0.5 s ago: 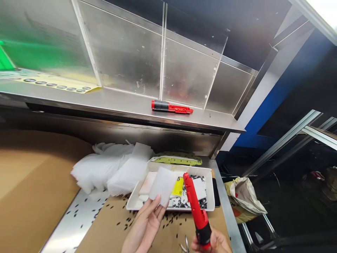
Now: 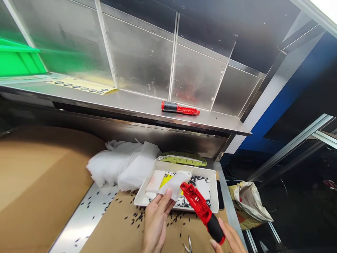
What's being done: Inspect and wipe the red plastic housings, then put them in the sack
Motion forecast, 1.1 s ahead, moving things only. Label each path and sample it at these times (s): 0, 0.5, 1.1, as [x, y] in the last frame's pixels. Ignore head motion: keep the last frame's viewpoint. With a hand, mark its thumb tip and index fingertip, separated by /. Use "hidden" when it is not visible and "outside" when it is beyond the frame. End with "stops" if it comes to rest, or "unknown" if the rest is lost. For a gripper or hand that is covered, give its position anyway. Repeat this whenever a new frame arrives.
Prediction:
left hand: [177, 189]/[172, 183] [181, 199]/[183, 192] [171, 195]/[170, 183]

